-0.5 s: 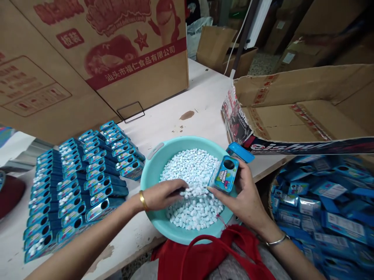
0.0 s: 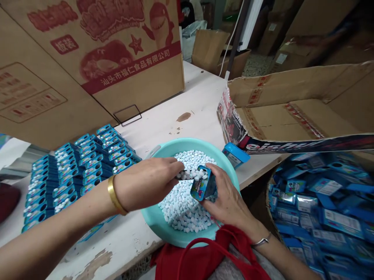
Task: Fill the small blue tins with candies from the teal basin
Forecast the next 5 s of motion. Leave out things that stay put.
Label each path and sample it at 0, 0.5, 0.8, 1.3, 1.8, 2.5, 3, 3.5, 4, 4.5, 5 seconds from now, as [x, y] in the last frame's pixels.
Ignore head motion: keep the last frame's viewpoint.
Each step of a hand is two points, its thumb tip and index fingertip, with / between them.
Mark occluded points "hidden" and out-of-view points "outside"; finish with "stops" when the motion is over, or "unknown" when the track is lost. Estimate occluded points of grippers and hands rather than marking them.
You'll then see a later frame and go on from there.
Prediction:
narrow metal scoop: [189, 175] [180, 160] [181, 167] [185, 186] hidden hidden [190, 173] [184, 157] [187, 167] [191, 178] [196, 165]
small blue tin: [203, 184] [212, 179] [221, 171] [209, 171] [208, 177] [213, 168] [209, 173] [209, 173] [210, 170] [209, 172] [209, 173]
left hand: [177, 181]/[181, 181] [169, 166]/[173, 166] [184, 196]/[190, 194] [173, 193]/[180, 186] [179, 176]/[182, 183] [185, 210]/[195, 205] [176, 180]/[182, 177] [176, 163]/[176, 166] [190, 206]/[195, 203] [178, 186]/[183, 182] [182, 174]/[182, 176]
right hand: [204, 193]/[204, 165] [196, 197]/[219, 158] [205, 182]/[225, 155] [210, 178]/[214, 163] [207, 183]/[205, 170] [211, 177]/[219, 164] [212, 180]/[212, 167] [212, 180]/[211, 166] [210, 178]/[216, 165] [212, 179]/[213, 166] [210, 180]/[211, 166]

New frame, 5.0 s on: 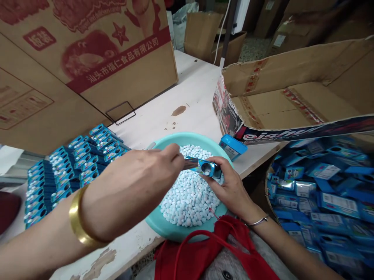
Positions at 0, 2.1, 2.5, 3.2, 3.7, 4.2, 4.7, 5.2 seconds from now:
narrow metal scoop: [189, 163] [191, 187] [188, 168] [173, 177] [190, 183] [188, 175] [190, 192] [183, 177]
small blue tin: [206, 168] [122, 184] stops
small blue tin: [233, 147] hidden [240, 194] [215, 171] [201, 180] [209, 166] [209, 165] [206, 168]
left hand: [174, 174]/[176, 175] [178, 195]/[183, 195] [177, 175]/[181, 174] [162, 190]/[168, 182] [164, 192]/[173, 195] [180, 180]/[183, 179] [179, 203]/[184, 194] [167, 180]/[177, 177]

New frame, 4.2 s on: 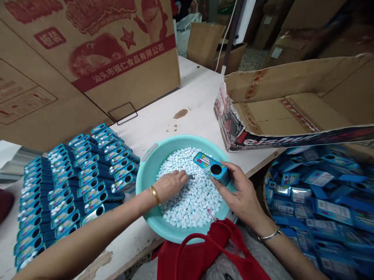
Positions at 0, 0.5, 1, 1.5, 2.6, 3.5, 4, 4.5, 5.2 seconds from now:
narrow metal scoop: [189, 177] [193, 193] [187, 176] hidden [186, 173] [187, 180] [188, 184] [198, 164] [197, 168]
left hand: [181, 181]/[184, 181] [181, 203]/[186, 194] [173, 179]/[182, 176] [177, 174]/[182, 178] [172, 182]/[180, 177] [183, 193]/[189, 193] [175, 192]/[183, 184] [176, 170]/[181, 175] [189, 201]/[194, 200]
right hand: [214, 180]/[217, 165] [214, 180]/[217, 165] [214, 180]/[211, 165] [214, 184]/[209, 167] [214, 180]/[212, 165] [215, 179]/[216, 163] [215, 180]/[214, 164] [214, 181]/[211, 165] [214, 178]/[216, 164]

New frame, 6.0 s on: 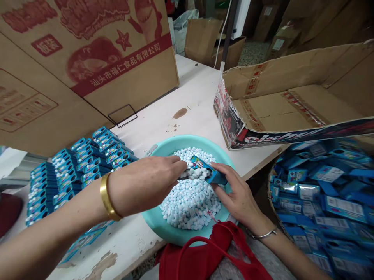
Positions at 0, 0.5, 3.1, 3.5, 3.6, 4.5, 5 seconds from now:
narrow metal scoop: [193, 173] [187, 164] [125, 229] [140, 210] [137, 208] [111, 227] [149, 221]
small blue tin: [208, 170] [202, 176] hidden hidden hidden [124, 200] [124, 200]
small blue tin: hidden hidden hidden [287, 185] [298, 189] [245, 177] [249, 173]
left hand: [179, 180]/[183, 182] [185, 185]/[185, 165] [127, 241]/[128, 236] [136, 224]/[133, 210] [134, 220]/[132, 211] [117, 241]/[115, 241] [153, 229]/[153, 231]
right hand: [215, 182]/[210, 166] [209, 188]/[207, 170] unknown

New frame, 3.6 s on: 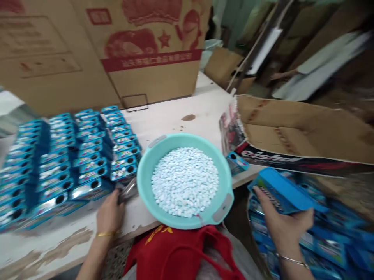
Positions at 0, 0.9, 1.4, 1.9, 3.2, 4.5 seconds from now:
narrow metal scoop: [127, 189] [111, 190] [147, 195] [146, 150] hidden [183, 143]
small blue tin: [285, 194] [245, 174] [248, 174] [268, 180] [239, 164] [206, 163]
teal basin of candies: [185, 180] [185, 180] [189, 181] [198, 159] [185, 173] [185, 173]
left hand: [122, 200]/[121, 191] [115, 203]/[110, 206] [152, 201]/[146, 207] [169, 155]/[153, 162] [179, 188]/[186, 178] [170, 145]/[172, 148]
right hand: [256, 187]/[281, 191] [252, 173]/[252, 164] [257, 176]/[253, 168] [276, 186]/[275, 176] [237, 170]/[240, 161] [213, 173]/[211, 160]

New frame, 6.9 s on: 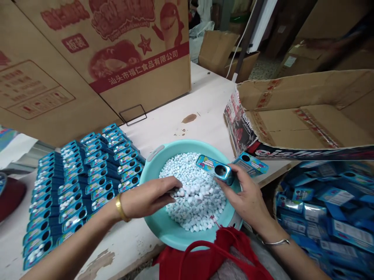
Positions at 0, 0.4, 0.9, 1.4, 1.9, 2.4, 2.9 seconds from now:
narrow metal scoop: [190, 192] [197, 176] [174, 158] [193, 204] [192, 177] [182, 157] hidden
small blue tin: [215, 169] [207, 176] [211, 173] [214, 170] [206, 176] [213, 170] [215, 167]
left hand: [176, 200]/[182, 193] [176, 178]/[183, 182] [164, 164]/[168, 163] [189, 215]/[194, 207] [173, 181]/[179, 184] [169, 161]/[174, 161] [187, 211]/[195, 204]
right hand: [220, 180]/[222, 169] [217, 185]/[212, 172] [217, 183]/[216, 170] [217, 180]/[222, 169] [216, 186]/[212, 172] [218, 182]/[219, 169] [217, 179]/[222, 168]

